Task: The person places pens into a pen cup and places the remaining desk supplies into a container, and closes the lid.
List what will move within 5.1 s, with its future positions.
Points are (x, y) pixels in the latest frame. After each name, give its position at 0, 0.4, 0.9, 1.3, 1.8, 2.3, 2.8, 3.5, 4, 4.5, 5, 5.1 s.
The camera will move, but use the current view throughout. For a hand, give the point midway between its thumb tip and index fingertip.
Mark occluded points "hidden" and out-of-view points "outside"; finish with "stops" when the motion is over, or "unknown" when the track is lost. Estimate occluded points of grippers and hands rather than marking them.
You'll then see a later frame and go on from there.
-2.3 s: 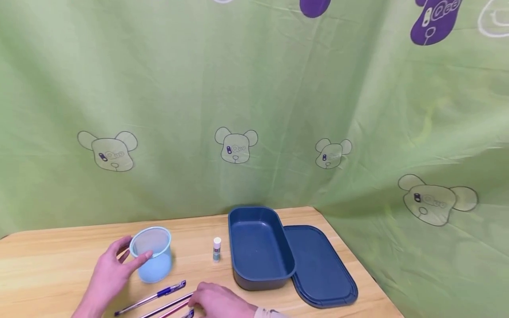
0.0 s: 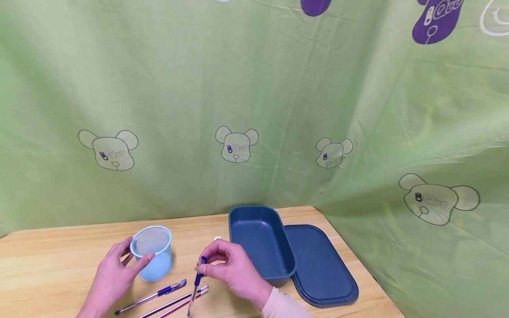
blue capped gel pen: (196, 287) (196, 277) (191, 248) (188, 235) (177, 222) (168, 229) (160, 243) (165, 246) (157, 243) stops
right hand: (212, 262) (214, 251) (214, 227) (213, 216) (203, 203) (192, 210) (181, 222) (181, 224) (189, 222) (193, 246) (207, 283) (209, 287)

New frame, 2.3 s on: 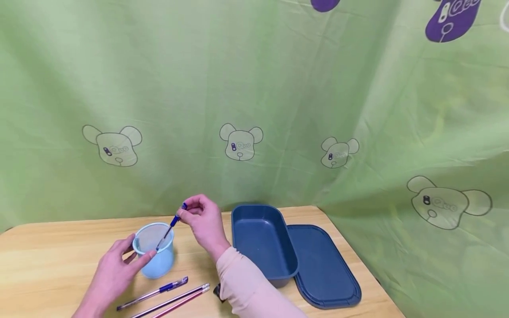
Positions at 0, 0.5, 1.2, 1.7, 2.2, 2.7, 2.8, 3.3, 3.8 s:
blue capped gel pen: (171, 227) (163, 240) (167, 243) (160, 240) stops
right hand: (195, 208) (184, 220) (184, 222) (192, 220) (196, 245) (209, 282) (211, 286) (216, 294) (222, 299)

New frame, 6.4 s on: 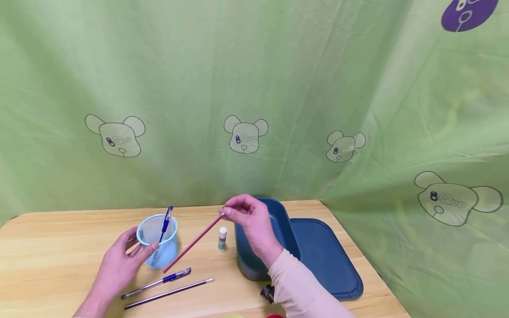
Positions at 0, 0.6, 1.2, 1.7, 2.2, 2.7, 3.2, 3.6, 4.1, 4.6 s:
red pencil with eraser: (195, 241) (192, 212) (181, 222) (173, 229) stops
right hand: (238, 206) (238, 182) (222, 190) (205, 204) (203, 207) (208, 216) (209, 242) (215, 269) (219, 279) (224, 285)

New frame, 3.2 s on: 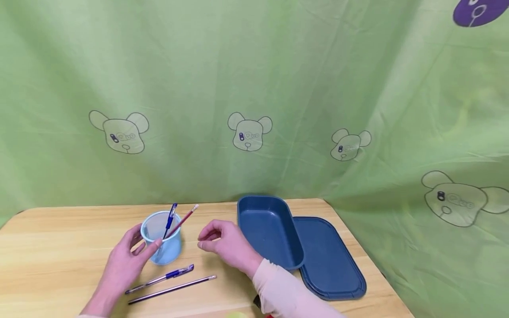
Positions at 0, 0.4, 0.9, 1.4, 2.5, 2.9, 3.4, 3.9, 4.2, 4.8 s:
dark blue striped pencil with eraser: (173, 290) (173, 290) (172, 289) (174, 290) (176, 280) (184, 275) (194, 269) (193, 248) (197, 224) (191, 206)
right hand: (212, 240) (218, 267) (222, 276) (227, 282) (222, 263) (224, 247) (227, 235) (229, 217) (234, 198) (229, 180)

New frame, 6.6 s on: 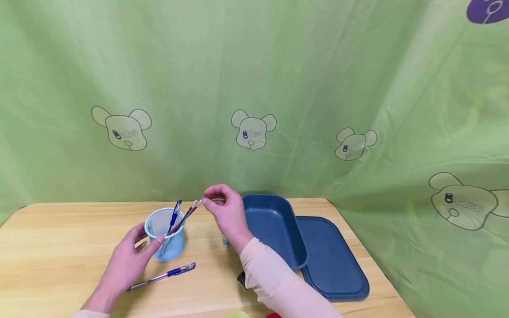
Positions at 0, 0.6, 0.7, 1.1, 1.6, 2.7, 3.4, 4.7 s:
blue capped gel pen: (162, 276) (162, 276) (162, 276) (162, 276) (162, 277) (162, 280) (163, 275) (210, 218)
right hand: (217, 197) (213, 221) (210, 226) (202, 247) (196, 263) (202, 275) (201, 267) (237, 199)

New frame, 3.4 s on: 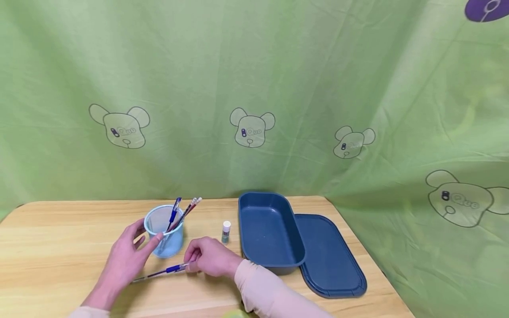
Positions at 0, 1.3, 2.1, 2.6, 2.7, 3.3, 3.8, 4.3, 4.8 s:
blue capped gel pen: (161, 273) (209, 216) (195, 208) (185, 218) (182, 219) (175, 228) stops
right hand: (200, 265) (236, 197) (227, 191) (215, 201) (213, 204) (203, 215) (200, 217) (203, 218) (220, 216)

